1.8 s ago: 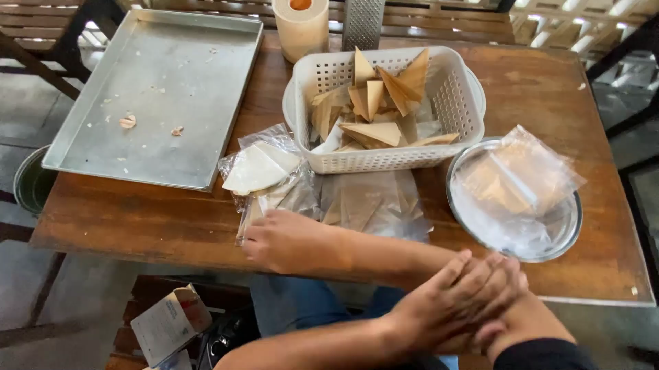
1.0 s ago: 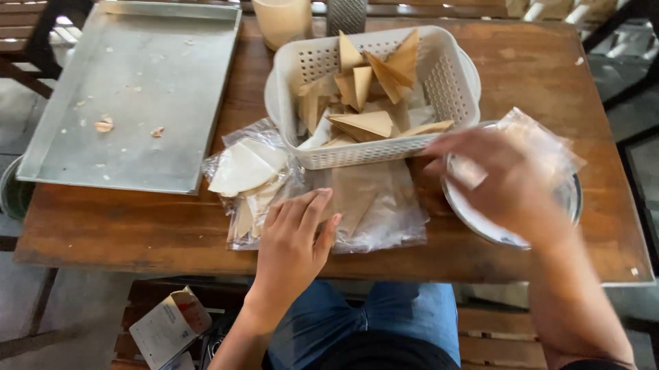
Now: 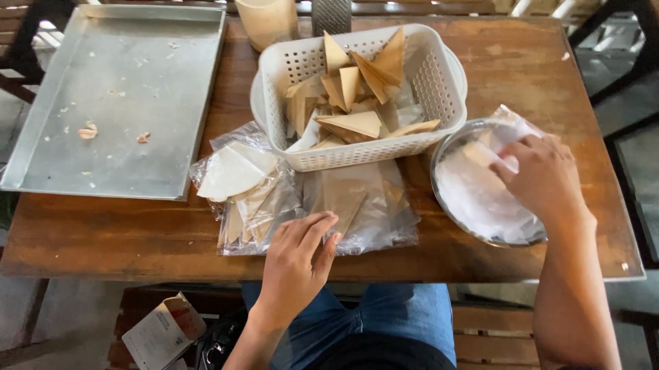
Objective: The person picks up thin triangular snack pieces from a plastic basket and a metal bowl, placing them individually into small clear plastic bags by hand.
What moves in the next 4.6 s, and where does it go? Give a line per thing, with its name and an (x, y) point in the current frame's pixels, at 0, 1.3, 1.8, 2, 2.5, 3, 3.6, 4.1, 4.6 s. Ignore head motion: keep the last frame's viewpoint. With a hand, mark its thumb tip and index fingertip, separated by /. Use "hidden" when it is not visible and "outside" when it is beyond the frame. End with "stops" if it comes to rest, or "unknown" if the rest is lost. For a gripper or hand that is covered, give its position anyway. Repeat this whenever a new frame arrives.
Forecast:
clear plastic bag: (492, 180) (478, 167) (396, 204) (394, 242) (336, 240) (352, 228) (350, 246) (354, 222) (374, 209)
tan triangular piece: (354, 124) (354, 124) (354, 124) (354, 124) (354, 124) (354, 124) (354, 124) (354, 124) (380, 75)
left hand: (338, 238)/(336, 220) (342, 238)/(342, 218) (360, 224)/(358, 218) (349, 227)/(357, 220) (355, 228)/(361, 222) (362, 229)/(364, 229) (359, 215)/(360, 217) (360, 202)/(353, 198) (359, 193)/(363, 190)
right hand: (494, 165)/(503, 163) (547, 112)/(530, 124) (433, 168)/(422, 174) (411, 182)/(390, 206) (364, 235)/(366, 237) (373, 214)/(374, 220) (381, 179)/(377, 171) (344, 126)/(363, 137) (374, 111)/(376, 76)

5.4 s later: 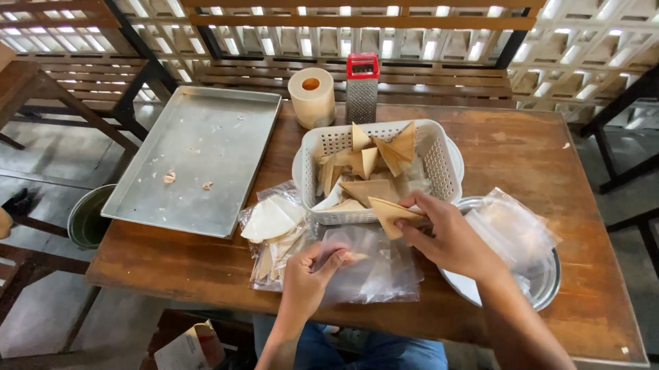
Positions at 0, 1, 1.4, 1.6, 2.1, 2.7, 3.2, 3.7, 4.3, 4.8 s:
clear plastic bag: (355, 262) (349, 247) (359, 246) (357, 252) (360, 254) (356, 261) (359, 256) (359, 237) (367, 227) (369, 228)
tan triangular piece: (393, 215) (393, 171) (375, 183) (362, 192) (359, 196) (346, 212) (351, 235) (353, 223) (360, 225) (363, 230)
left hand: (346, 255)/(349, 246) (346, 237)/(351, 235) (355, 233)/(362, 230) (358, 239)/(364, 238) (365, 241)/(370, 229) (365, 243)/(365, 234) (363, 236)/(359, 214) (366, 246)/(365, 230) stops
right hand: (401, 225)/(400, 217) (409, 177)/(416, 167) (387, 191)/(381, 172) (376, 197)/(372, 178) (374, 195)/(376, 188) (368, 206)/(359, 203) (361, 228)/(359, 222) (374, 212)/(379, 211) (378, 216)/(376, 209) (385, 215)/(378, 208)

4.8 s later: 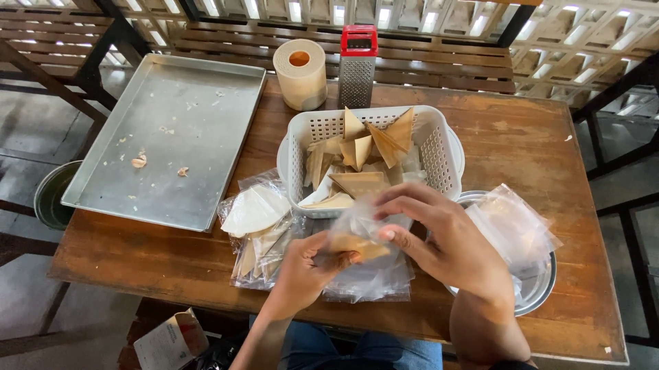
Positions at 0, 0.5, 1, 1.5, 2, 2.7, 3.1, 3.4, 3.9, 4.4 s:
clear plastic bag: (362, 238) (360, 245) (363, 242) (363, 242) (365, 238) (378, 223) (384, 229) (389, 209) (376, 219) (374, 214)
tan triangular piece: (357, 245) (354, 244) (359, 240) (360, 243) (367, 252) (368, 253) (378, 250) (373, 243) (368, 241) (365, 244)
left hand: (358, 259)/(361, 240) (358, 258)/(359, 245) (358, 258)/(359, 248) (360, 260)/(360, 250) (361, 262)/(359, 257) (348, 251)/(357, 244) (364, 275)/(367, 256) (357, 265)/(359, 250) (356, 260)/(354, 253) (353, 260)/(355, 252)
right hand: (384, 233)/(375, 220) (379, 237)/(384, 235) (385, 229)/(388, 225) (391, 227)/(392, 221) (394, 226)/(390, 223) (411, 197)/(409, 191) (420, 191)/(420, 184) (401, 211)/(441, 148) (383, 230)/(381, 221) (406, 215)/(395, 216)

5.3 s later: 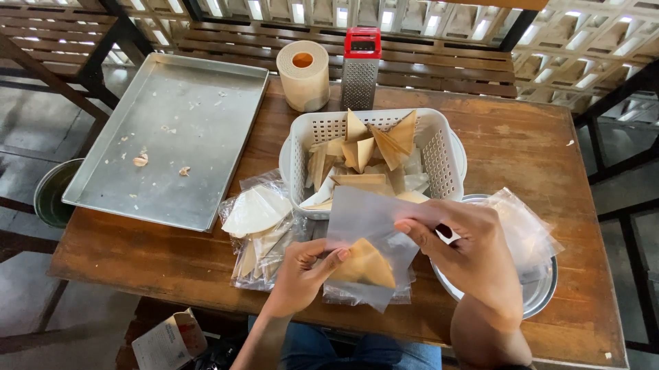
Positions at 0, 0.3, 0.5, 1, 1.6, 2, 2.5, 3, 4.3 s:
clear plastic bag: (371, 242) (365, 246) (357, 254) (340, 277) (349, 279) (357, 267) (359, 262) (362, 273) (362, 273)
tan triangular piece: (362, 264) (352, 270) (344, 276) (330, 300) (347, 294) (356, 277) (358, 265) (359, 266) hidden
left hand: (347, 253)/(358, 255) (335, 262)/(345, 260) (329, 268)/(337, 270) (322, 282)/(329, 294) (336, 276)/(340, 293) (343, 265)/(351, 271) (344, 257)/(344, 264) (335, 268)/(321, 250) (380, 298)/(385, 254)
right hand: (400, 228)/(399, 220) (401, 218)/(404, 218) (395, 217)/(405, 218) (389, 225)/(385, 206) (366, 234)/(368, 227) (364, 223)/(365, 209) (364, 233)/(367, 222) (422, 225)/(421, 204) (487, 225)/(481, 232)

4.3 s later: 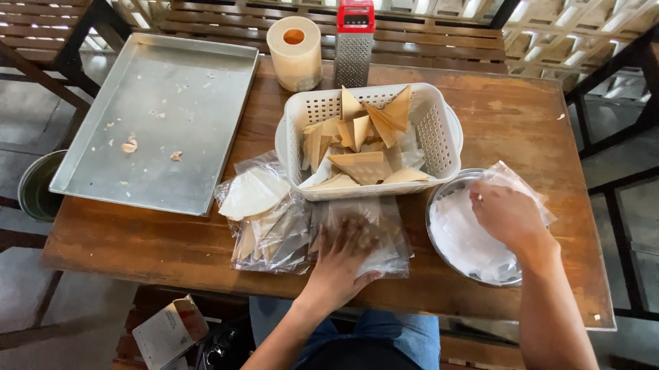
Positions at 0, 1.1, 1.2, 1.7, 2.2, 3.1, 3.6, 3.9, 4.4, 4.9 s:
clear plastic bag: (482, 221) (351, 247) (341, 241) (339, 241) (335, 254) (333, 277) (337, 253) (335, 253) (341, 256) (345, 262)
tan triangular piece: hidden hidden hidden hidden hidden (395, 188) (388, 197) (382, 195) (373, 216) (369, 227)
left hand: (380, 273)/(383, 230) (331, 224)/(340, 228) (329, 221)/(337, 224) (323, 218)/(329, 221) (337, 229)/(329, 222) (347, 235)/(341, 226) (350, 235)/(345, 228) (353, 234)/(348, 228) (352, 236)/(351, 232) (359, 248)/(364, 240)
right hand: (482, 197)/(476, 205) (395, 244)/(395, 254) (388, 251)/(386, 256) (416, 234)/(408, 226) (375, 163)/(378, 145) (406, 171)/(407, 174) (389, 191)/(396, 185) (396, 197)/(384, 168) (385, 210)/(361, 202) (371, 223)/(344, 209)

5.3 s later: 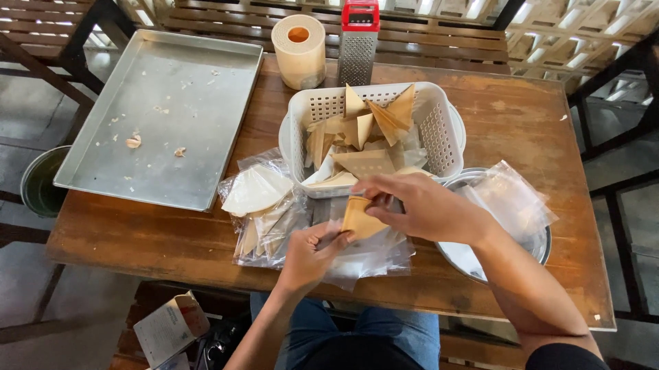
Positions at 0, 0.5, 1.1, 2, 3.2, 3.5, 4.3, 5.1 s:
clear plastic bag: (350, 255) (351, 251) (353, 248) (380, 216) (368, 213) (358, 208) (347, 227) (354, 213)
tan triangular piece: (362, 219) (360, 224) (358, 228) (372, 219) (355, 218) (351, 216) (340, 236) (348, 222)
left hand: (352, 236)/(352, 235) (359, 227)/(358, 226) (356, 221)/(358, 222) (361, 242)/(361, 230) (340, 236)/(340, 235) (345, 235)/(343, 231) (344, 233)/(340, 231) (338, 233)/(331, 215)
right hand: (369, 214)/(354, 190) (365, 218)/(360, 216) (367, 221)/(364, 217) (437, 190)/(556, 192) (569, 186)/(530, 195) (379, 205)/(371, 193) (354, 224)/(351, 224) (377, 176)/(370, 176)

